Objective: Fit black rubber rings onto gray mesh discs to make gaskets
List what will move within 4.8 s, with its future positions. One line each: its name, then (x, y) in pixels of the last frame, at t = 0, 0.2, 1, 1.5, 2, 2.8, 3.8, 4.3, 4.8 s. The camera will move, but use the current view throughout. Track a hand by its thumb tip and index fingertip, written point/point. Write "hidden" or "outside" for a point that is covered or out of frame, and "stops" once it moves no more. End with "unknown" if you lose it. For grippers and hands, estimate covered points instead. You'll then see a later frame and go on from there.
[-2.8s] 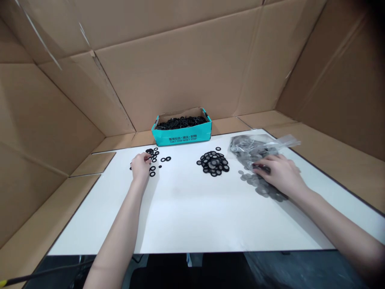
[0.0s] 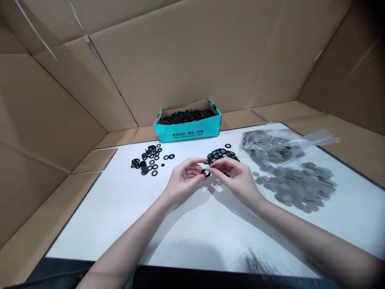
left hand: (206, 177)/(207, 162) (207, 178)/(207, 164) (203, 173)/(202, 165) (201, 173)/(203, 170) (198, 176)/(201, 174) (200, 177)/(204, 172) (202, 179)/(204, 172) (203, 178)/(203, 171) (201, 181)/(206, 179)
right hand: (209, 169)/(210, 169) (209, 171)/(209, 172) (207, 176)/(209, 181) (207, 175)/(210, 180) (206, 176)/(210, 180) (206, 177)/(208, 180) (207, 178)/(207, 179) (207, 176)/(208, 180) (207, 179)/(209, 182)

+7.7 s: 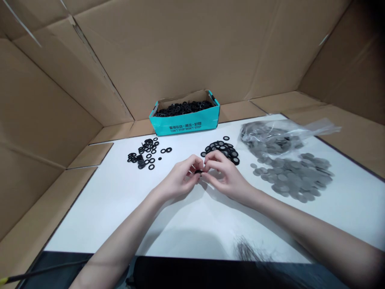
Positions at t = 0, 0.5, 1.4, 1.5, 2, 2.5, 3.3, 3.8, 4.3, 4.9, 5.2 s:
black rubber ring: (199, 172) (200, 169) (201, 170) (201, 170) (203, 170) (204, 170) (222, 145) (217, 147) hidden hidden hidden
gray mesh disc: (199, 171) (200, 169) (201, 170) (201, 170) (203, 170) (204, 170) (222, 145) (217, 147) hidden hidden hidden
left hand: (199, 175)/(201, 172) (201, 173)/(203, 170) (206, 177)/(203, 160) (207, 178)/(204, 159) (205, 176)/(207, 159) (209, 180)/(210, 160) (181, 153)/(183, 141) (169, 147)/(170, 137) (161, 155)/(163, 150) (162, 155)/(165, 155) (162, 155)/(166, 150)
right hand: (204, 172)/(207, 177) (204, 170)/(205, 174) (203, 165)/(205, 173) (204, 164)/(205, 173) (201, 173)/(200, 175) (201, 170)/(204, 174) (225, 145)/(223, 145) (217, 144)/(216, 145) (241, 136)/(241, 146) (272, 161)/(270, 155) (268, 158)/(267, 154)

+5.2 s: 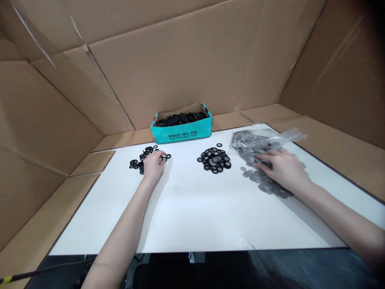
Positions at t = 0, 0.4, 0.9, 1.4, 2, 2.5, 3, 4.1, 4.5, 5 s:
black rubber ring: (162, 158) (164, 158) (164, 158) (161, 156) (190, 165) (193, 167) stops
gray mesh disc: hidden (254, 160) (251, 158) (261, 153) (194, 163) (196, 170) (196, 173) (196, 173) (196, 174) (195, 170)
left hand: (162, 161)/(166, 156) (162, 161)/(168, 158) (162, 161)/(169, 158) (163, 159)/(167, 153) (193, 169)/(192, 163) (198, 172)/(198, 167) (196, 171)/(195, 166) (193, 174)/(195, 172) (194, 175)/(199, 175) (195, 172)/(196, 168)
right hand: (256, 162)/(256, 158) (255, 161)/(252, 160) (250, 158)/(249, 158) (257, 150)/(264, 156) (194, 161)/(198, 167) (197, 170)/(201, 177) (198, 174)/(199, 178) (199, 174)/(203, 178) (199, 174)/(201, 178) (199, 171)/(197, 172)

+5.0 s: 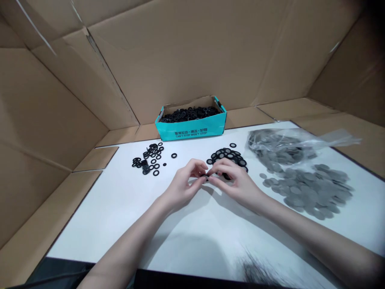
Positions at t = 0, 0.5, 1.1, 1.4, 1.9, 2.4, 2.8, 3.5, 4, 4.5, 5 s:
left hand: (206, 178)/(206, 173) (204, 182)/(206, 181) (206, 181)/(208, 174) (205, 182)/(210, 178) (204, 183)/(210, 175) (206, 181)/(207, 177) (204, 182)/(207, 180) (205, 178)/(207, 174) (205, 182)/(208, 180) (203, 180)/(208, 177) (208, 180)/(207, 175)
right hand: (210, 177)/(208, 178) (211, 179)/(214, 185) (209, 179)/(210, 182) (210, 179)/(213, 184) (209, 178)/(207, 180) (209, 178)/(213, 184) (212, 178)/(214, 183) (211, 177)/(210, 178) (212, 178)/(215, 184) (212, 174)/(211, 178) (211, 177)/(211, 182)

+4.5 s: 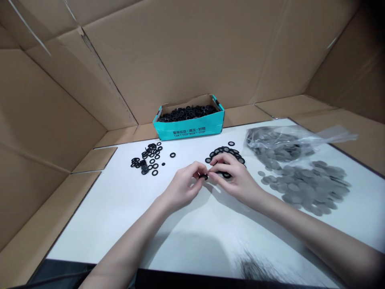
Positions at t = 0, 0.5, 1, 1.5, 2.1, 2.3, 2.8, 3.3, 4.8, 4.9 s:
left hand: (202, 179)/(206, 176) (206, 179)/(205, 174) (205, 177)/(209, 172) (205, 179)/(208, 174) (214, 184)/(209, 163) (213, 183)/(212, 165) (212, 182)/(212, 166) (211, 183)/(217, 168) (204, 176)/(208, 172) (208, 178)/(208, 172)
right hand: (211, 173)/(209, 177) (210, 176)/(209, 181) (209, 176)/(208, 177) (210, 176)/(211, 181) (208, 173)/(209, 180) (205, 177)/(209, 181) (205, 177)/(200, 178) (205, 176)/(206, 180) (208, 178)/(210, 180) (209, 178)/(211, 179)

